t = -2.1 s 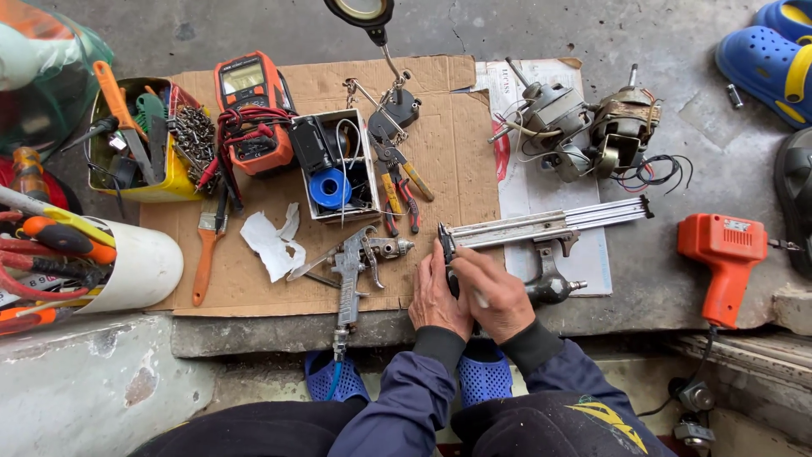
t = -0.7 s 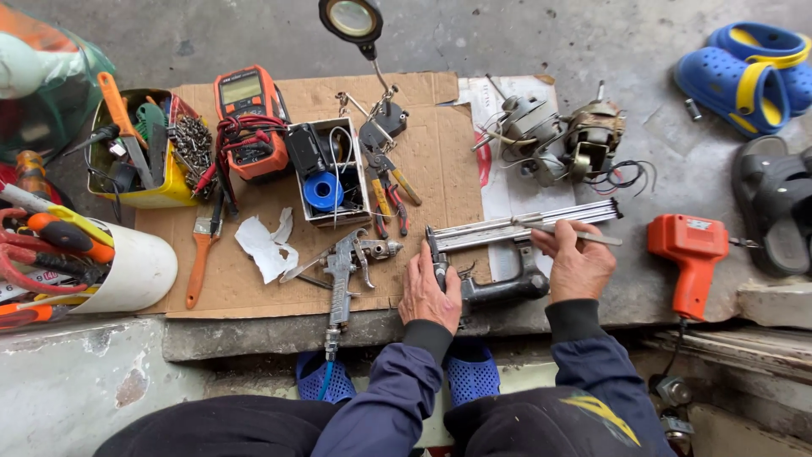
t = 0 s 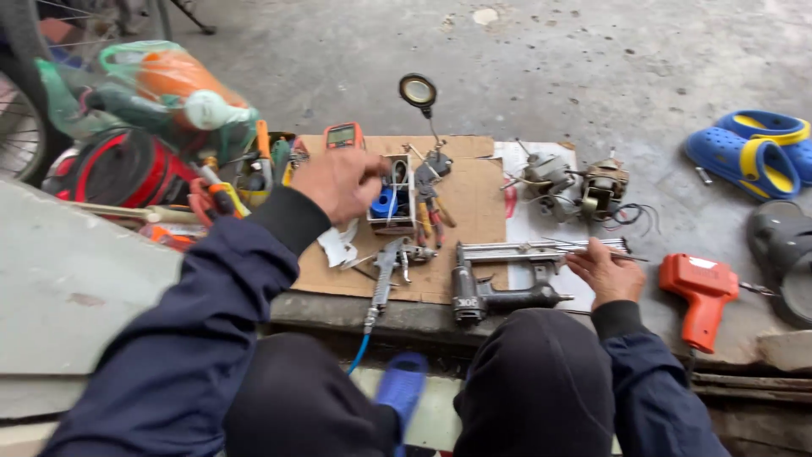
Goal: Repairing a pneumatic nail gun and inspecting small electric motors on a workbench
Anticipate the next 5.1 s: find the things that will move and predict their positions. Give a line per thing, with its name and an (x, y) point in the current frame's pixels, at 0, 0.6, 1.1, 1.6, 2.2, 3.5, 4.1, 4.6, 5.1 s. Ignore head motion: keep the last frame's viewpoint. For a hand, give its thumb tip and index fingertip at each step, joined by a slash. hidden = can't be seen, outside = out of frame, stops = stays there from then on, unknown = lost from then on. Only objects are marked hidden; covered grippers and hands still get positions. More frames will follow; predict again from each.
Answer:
long metal tweezers: (596, 253) (589, 263) (566, 255) (571, 254) (605, 261) (578, 267) (572, 262) (562, 259) (559, 266)
silver air spray gun with blue hose: (388, 263) (393, 256) (415, 246) (467, 234) (427, 251) (399, 256) stops
left hand: (376, 179)/(390, 173) (401, 287)/(377, 275) (428, 265)/(429, 275) (474, 241)/(468, 246) (440, 261)/(438, 278) (509, 263)/(519, 247) (507, 253)/(507, 248) (501, 253)/(503, 248) (506, 260)/(507, 260)
right hand: (586, 240)/(588, 249) (575, 256)/(582, 257) (551, 250)/(558, 248) (561, 250)/(565, 250) (591, 255)/(600, 257) (574, 261)/(583, 263) (567, 255)/(577, 257) (545, 256)/(553, 252) (543, 262)/(550, 254)

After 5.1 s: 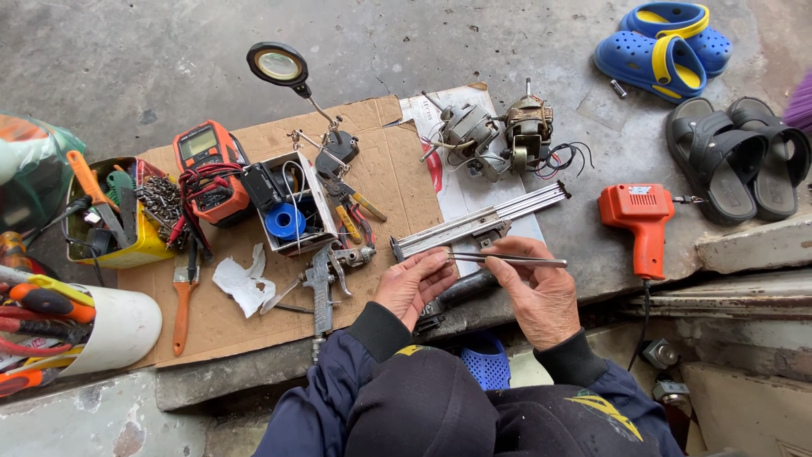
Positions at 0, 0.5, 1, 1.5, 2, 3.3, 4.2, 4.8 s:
black and silver pneumatic nail gun: (463, 267) (463, 267) (454, 254) (453, 254) (452, 253) (444, 250) (449, 247) (435, 248)
long metal tweezers: (507, 258) (543, 237) (517, 226) (507, 229) (537, 223) (482, 236) (538, 197) (423, 229)
left hand: (445, 255)/(446, 250) (451, 254)/(447, 238) (459, 296)/(421, 233) (460, 296)/(422, 234) (459, 296)/(421, 235) (458, 291)/(388, 239) stops
right hand: (488, 258)/(494, 245) (512, 227)/(517, 228) (502, 217)/(504, 218) (492, 222)/(496, 221) (514, 214)/(521, 213) (468, 228)/(467, 229) (521, 194)/(526, 194) (412, 231)/(416, 232)

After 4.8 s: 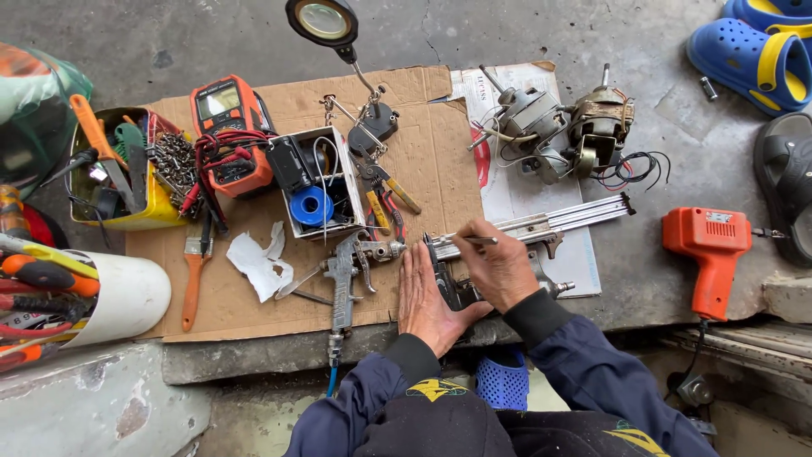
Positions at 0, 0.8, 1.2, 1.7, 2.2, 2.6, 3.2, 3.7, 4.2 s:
black and silver pneumatic nail gun: (476, 260) (504, 268) (511, 268) (511, 260) (509, 258) (508, 259) (507, 256) stops
long metal tweezers: (467, 240) (672, 244) (677, 241) (695, 237) (686, 231) (676, 228) (623, 225) (636, 231) (679, 208)
left hand: (492, 313)/(419, 244) (455, 252)/(457, 213) (472, 313)/(472, 274) (504, 313)/(504, 282) (507, 314)/(507, 285) stops
right hand: (453, 240)/(459, 243) (642, 228)/(650, 233) (651, 224)/(659, 234) (673, 222)/(674, 228) (666, 213)/(671, 214) (654, 211)/(655, 213) (601, 218)/(605, 217) (609, 217)/(610, 215) (659, 195)/(663, 200)

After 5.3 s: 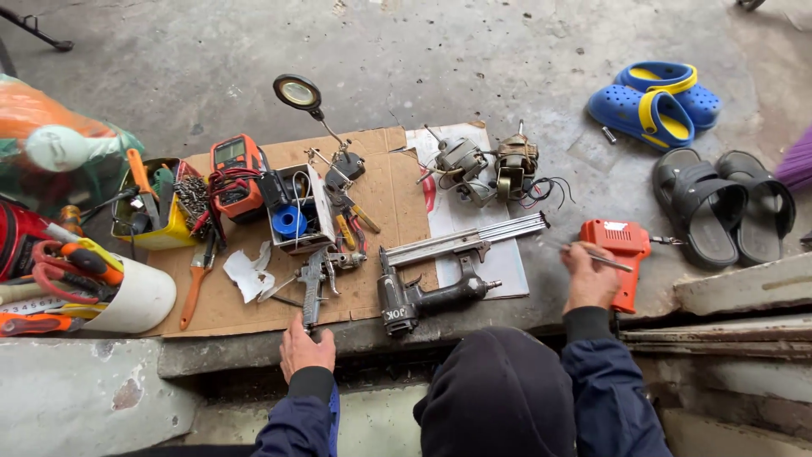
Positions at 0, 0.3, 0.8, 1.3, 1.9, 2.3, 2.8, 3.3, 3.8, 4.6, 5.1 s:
black and silver pneumatic nail gun: (435, 270) (435, 270) (435, 270) (435, 270) (435, 270) (433, 272) (430, 273) (430, 269) (416, 271) (485, 240) (560, 256)
long metal tweezers: (591, 256) (607, 268) (568, 263) stops
silver air spray gun with blue hose: (315, 273) (318, 276) (317, 274) (530, 335) (398, 371) (388, 313) (451, 249) (501, 240) (525, 295) (450, 367) (450, 367)
left hand: (324, 331)/(297, 314) (325, 325)/(304, 312) (333, 330)/(311, 316) (469, 386)/(465, 353) (380, 286)/(387, 278) (402, 298)/(385, 296) (407, 291)/(386, 288) (409, 290)/(383, 290) (398, 300)/(371, 288) (374, 255)/(385, 221) (299, 254)/(351, 228)
right hand: (574, 246)/(581, 244) (593, 260)/(597, 257) (613, 298)/(584, 301) (485, 316)/(509, 288) (387, 390)/(393, 379) (377, 319)/(390, 332) (444, 263)/(448, 295) (491, 246)/(489, 278) (497, 306)/(529, 311) (476, 281)/(504, 244) (584, 260)/(596, 287)

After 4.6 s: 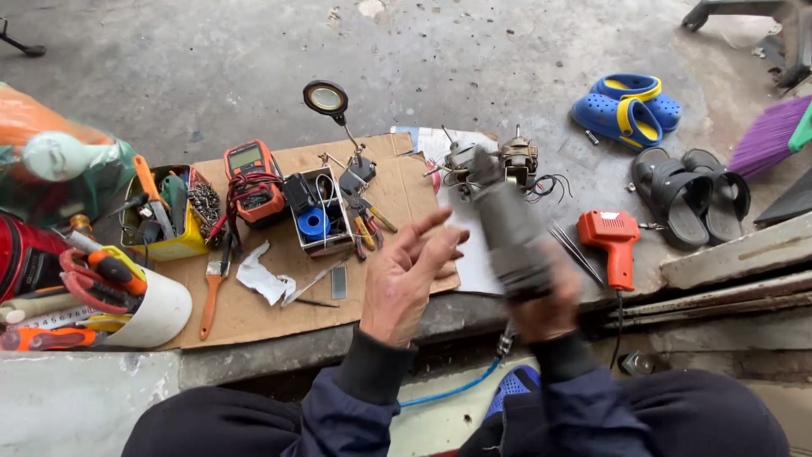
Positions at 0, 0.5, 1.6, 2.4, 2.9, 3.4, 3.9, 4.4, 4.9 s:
black and silver pneumatic nail gun: (510, 231) (582, 239) (479, 301) (443, 290) stops
left hand: (457, 235)/(449, 210) (356, 247)/(392, 224) (367, 275)/(410, 275) (409, 310)/(403, 305) (411, 307)/(402, 304) (414, 309)/(407, 307) (427, 315)/(403, 313) (440, 349)/(392, 313) (435, 345)/(394, 314)
right hand: (507, 267)/(530, 233) (610, 237)/(623, 259) (474, 312)/(478, 309) (449, 285)/(450, 286) (466, 297)/(451, 303) (469, 298)/(451, 309) (471, 298)/(456, 313) (472, 300)/(459, 321) (468, 301)/(453, 323)

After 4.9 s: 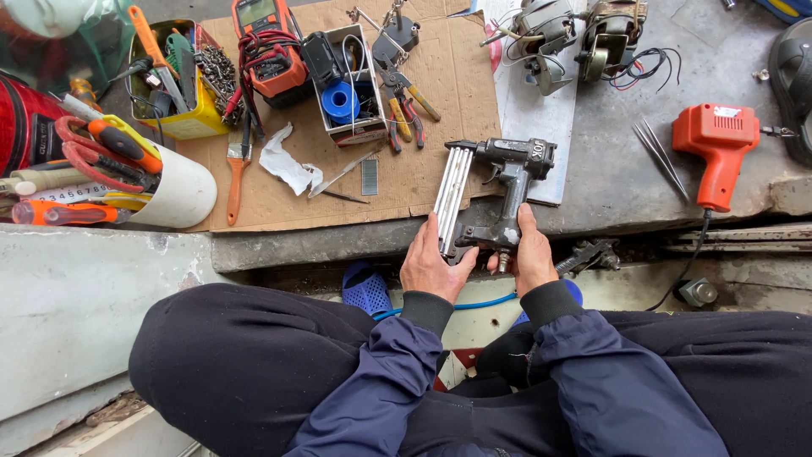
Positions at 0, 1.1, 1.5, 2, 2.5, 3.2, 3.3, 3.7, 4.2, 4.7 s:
black and silver pneumatic nail gun: (491, 190) (496, 188) (505, 185) (505, 185) (476, 202) (492, 184) (496, 173) (495, 158) (464, 172) (464, 172)
left hand: (476, 251)/(432, 213) (469, 251)/(440, 215) (469, 242)/(446, 210) (459, 236)/(440, 211) (466, 217)/(430, 190) (469, 191)/(463, 181) (474, 170)/(465, 161) (440, 137)/(448, 126) (337, 79)/(428, 89) (208, 149)/(191, 78)
right hand: (521, 205)/(498, 229) (518, 190)/(514, 213) (518, 191)/(518, 213) (508, 215)/(511, 236) (486, 252)/(493, 256) (496, 232)/(504, 241) (502, 209)/(504, 233) (489, 190)/(490, 210) (408, 131)/(415, 67) (436, 148)/(428, 24)

